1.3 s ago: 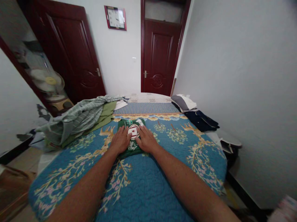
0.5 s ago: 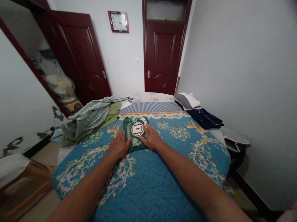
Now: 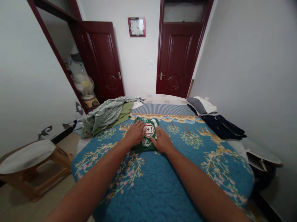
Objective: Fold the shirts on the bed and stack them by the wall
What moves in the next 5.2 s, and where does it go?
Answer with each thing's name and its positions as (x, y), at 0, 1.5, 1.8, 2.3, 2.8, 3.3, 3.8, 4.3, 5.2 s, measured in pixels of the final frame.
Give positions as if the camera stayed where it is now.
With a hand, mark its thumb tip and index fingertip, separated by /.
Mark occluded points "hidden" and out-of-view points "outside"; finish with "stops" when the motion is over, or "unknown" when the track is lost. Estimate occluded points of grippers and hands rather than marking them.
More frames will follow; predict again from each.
dark green printed T-shirt: (147, 133) (147, 133) (147, 133) (147, 133) (147, 132) (147, 133) (152, 129) (156, 130) (166, 117)
left hand: (145, 130)/(146, 125) (141, 123)/(140, 120) (133, 127)/(134, 127) (141, 131)/(138, 126) (134, 130)/(135, 127) (134, 131)/(136, 127) (143, 124)/(147, 126) (142, 124)/(152, 129) (146, 127)/(147, 125)
right hand: (152, 137)/(156, 128) (153, 138)/(160, 130) (153, 137)/(160, 130) (152, 136)/(159, 128) (157, 129)/(159, 125) (153, 131)/(153, 129) (163, 130)/(158, 125) (168, 129)/(161, 124) unknown

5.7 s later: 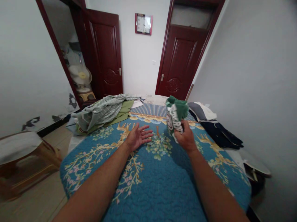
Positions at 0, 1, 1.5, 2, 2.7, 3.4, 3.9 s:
dark green printed T-shirt: (176, 115) (153, 140) (155, 139) (156, 140) (154, 140) (157, 139) (157, 140)
left hand: (139, 122)/(149, 127) (146, 139)/(143, 140) (145, 129)/(144, 132) (145, 129)/(141, 133) (141, 149)/(140, 147) (146, 143)/(143, 143) (142, 144)/(137, 141)
right hand: (174, 131)/(175, 123) (164, 147)/(162, 145) (170, 134)/(170, 132) (173, 136)/(173, 135) (166, 137)/(166, 137) (172, 143)/(177, 147) (173, 148)/(179, 149)

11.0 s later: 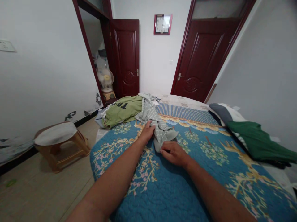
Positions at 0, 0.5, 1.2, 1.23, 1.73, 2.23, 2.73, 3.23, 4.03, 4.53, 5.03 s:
grey-green striped shirt: (156, 123) (156, 127) (164, 126) (164, 126) (160, 129) (156, 129) (158, 126) (159, 124) (158, 127) (160, 128) (159, 129)
left hand: (155, 127)/(153, 120) (155, 129)/(154, 121) (151, 127)/(153, 121) (149, 125)/(151, 119) (143, 120)/(142, 117) (140, 121)/(138, 115) (164, 153)/(167, 143) (160, 131)/(159, 134) (158, 126)/(158, 124) (156, 126)/(157, 124) (157, 136)/(158, 130)
right hand: (161, 151)/(166, 157) (173, 136)/(174, 127) (189, 132)/(189, 134) (193, 131)/(192, 133) (189, 132)/(187, 131) (180, 148)/(172, 138) (176, 138)/(176, 142) (175, 135)/(175, 128) (171, 134)/(171, 131) (180, 133)/(179, 128) (171, 139)/(171, 137)

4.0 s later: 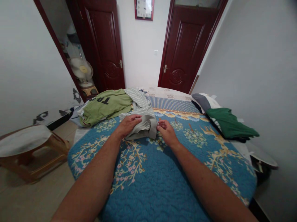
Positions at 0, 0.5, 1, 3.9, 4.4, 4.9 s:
grey-green striped shirt: (143, 120) (146, 122) (145, 123) (138, 126) (151, 115) (154, 125)
left hand: (144, 120)/(144, 118) (141, 120)/(143, 118) (142, 130)/(144, 124) (122, 117)/(128, 111) (118, 111)/(117, 102) unknown
right hand: (156, 127)/(157, 124) (165, 124)/(164, 119) (157, 131)/(157, 129) (156, 125)/(152, 120) (196, 107)/(198, 105) (169, 149)/(179, 151)

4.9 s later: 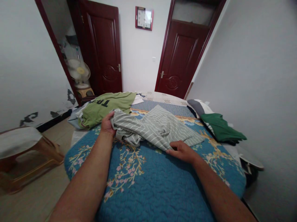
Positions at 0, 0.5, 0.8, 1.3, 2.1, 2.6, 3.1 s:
grey-green striped shirt: (153, 128) (154, 130) (152, 129) (151, 127) (160, 130) stops
right hand: (167, 151)/(176, 153) (172, 141)/(169, 141) (161, 130)/(162, 124) (174, 122)/(175, 121) (170, 135)/(172, 132) (158, 156)/(156, 153) (158, 155)/(157, 153)

